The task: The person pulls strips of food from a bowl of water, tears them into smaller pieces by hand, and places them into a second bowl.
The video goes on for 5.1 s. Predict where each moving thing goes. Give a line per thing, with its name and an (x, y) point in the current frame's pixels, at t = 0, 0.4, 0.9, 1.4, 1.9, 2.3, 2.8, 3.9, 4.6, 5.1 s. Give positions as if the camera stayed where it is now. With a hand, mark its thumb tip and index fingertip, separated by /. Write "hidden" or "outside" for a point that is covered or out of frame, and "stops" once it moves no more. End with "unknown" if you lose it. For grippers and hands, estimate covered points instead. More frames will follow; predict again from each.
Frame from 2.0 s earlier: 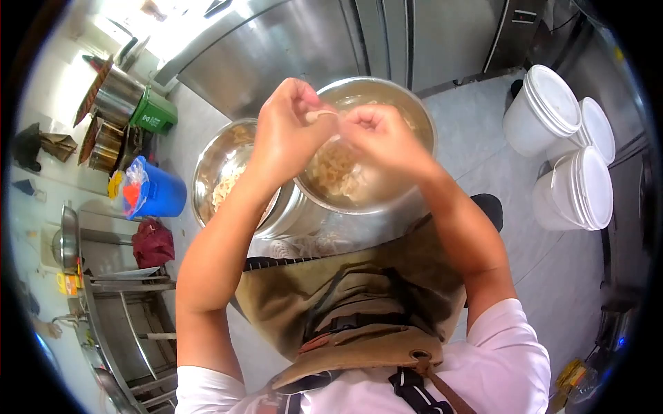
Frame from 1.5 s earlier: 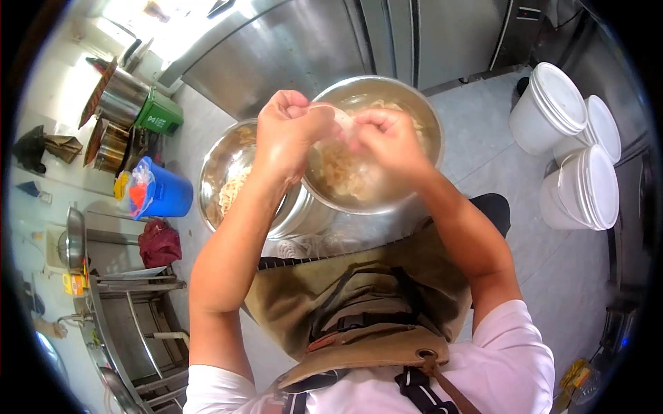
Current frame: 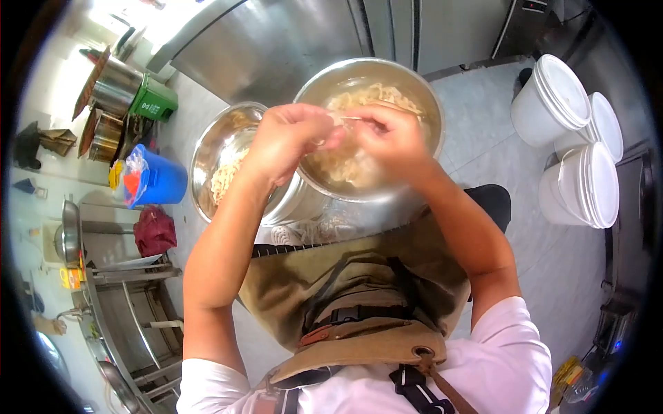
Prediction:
long pale strip of food: (338, 122) (342, 127) (330, 136) (294, 132) (309, 144) (284, 144) (242, 154) (240, 22) (254, 34) (255, 9)
left hand: (330, 121)/(333, 122) (336, 134)/(337, 134) (318, 132)/(323, 131) (268, 123)/(277, 129) (297, 130)/(305, 141) (259, 130)/(267, 137) (253, 161)/(246, 163) (242, 41)/(209, 30) (218, 3)/(178, 11) outside
right hand: (350, 127)/(348, 122) (347, 130)/(344, 129) (358, 131)/(353, 136) (429, 97)/(424, 98) (325, 143)/(326, 138) (348, 142)/(348, 141) (324, 234)/(328, 229) (264, 54)/(261, 66) (316, 81)/(310, 91) (280, 45)/(274, 54)

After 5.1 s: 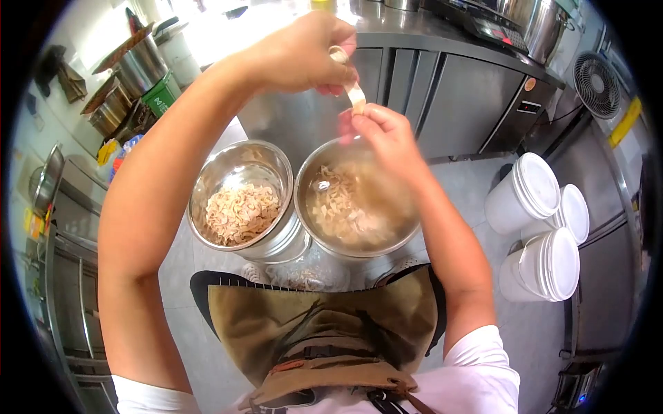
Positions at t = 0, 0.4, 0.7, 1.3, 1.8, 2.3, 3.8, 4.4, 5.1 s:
long pale strip of food: (353, 89) (345, 94) (344, 96) (332, 104) (384, 56) outside (360, 80) (339, 111) (328, 151)
left hand: (355, 76)/(329, 61) (344, 67)/(314, 54) (336, 66)/(314, 58) (292, 40)/(281, 35) outside/(384, 18) outside (358, 43)/(348, 65) (330, 72)/(330, 90) (326, 124)/(319, 143)
right hand: (353, 119)/(342, 122) (359, 133)/(344, 132) (357, 134)/(342, 135) (367, 165)/(358, 175) (383, 12)/(365, 23) outside (371, 95)/(355, 90) (377, 158)/(369, 155) (348, 181)/(350, 178)

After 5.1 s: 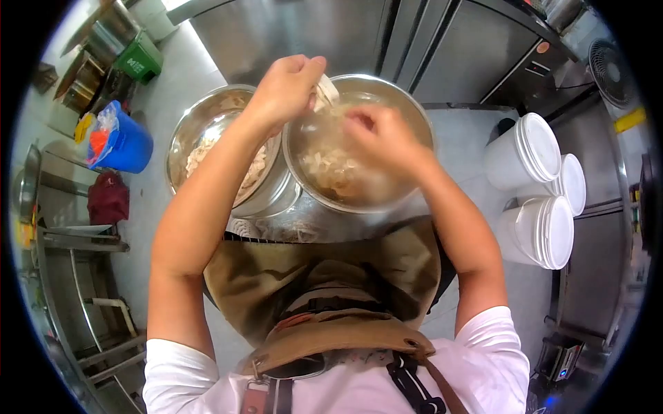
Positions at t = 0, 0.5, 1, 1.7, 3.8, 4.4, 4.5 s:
long pale strip of food: (325, 93) (312, 95) (255, 109) (250, 122) outside (362, 118) (365, 132)
left hand: (325, 60)/(315, 83) (304, 64)/(301, 86) (245, 83)/(248, 101) (255, 136)/(257, 130) unknown
right hand: (350, 129)/(351, 126) (357, 131)/(356, 133) (425, 143)/(420, 147) (293, 236)/(293, 235) outside/(351, 11) (382, 114)/(380, 133) (385, 132)/(386, 151)

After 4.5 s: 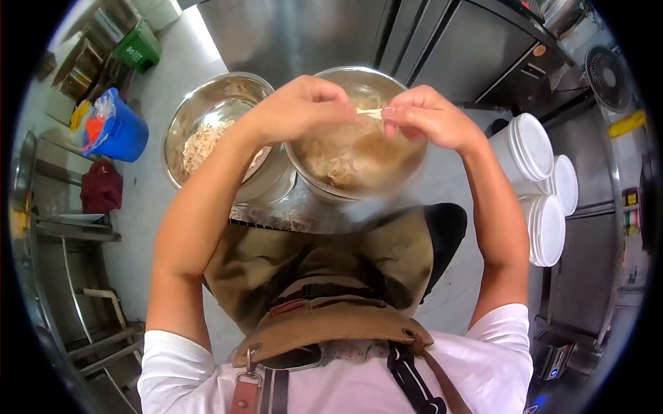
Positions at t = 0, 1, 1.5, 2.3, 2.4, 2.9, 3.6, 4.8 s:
long pale strip of food: (368, 112) (369, 139) (366, 126) (358, 81) (353, 79) (436, 12) outside (344, 85)
left hand: (355, 111)/(352, 121) (375, 142)/(369, 145) (377, 124)/(367, 128) (320, 30)/(313, 36) (311, 24)/(306, 31) outside/(424, 1) outside (335, 64)/(347, 74)
right hand: (387, 113)/(387, 132) (378, 148)/(367, 147) (379, 128)/(375, 142) (400, 139)/(395, 153) (399, 139)/(393, 152) outside (429, 2)/(408, 8) (371, 94)/(358, 92)

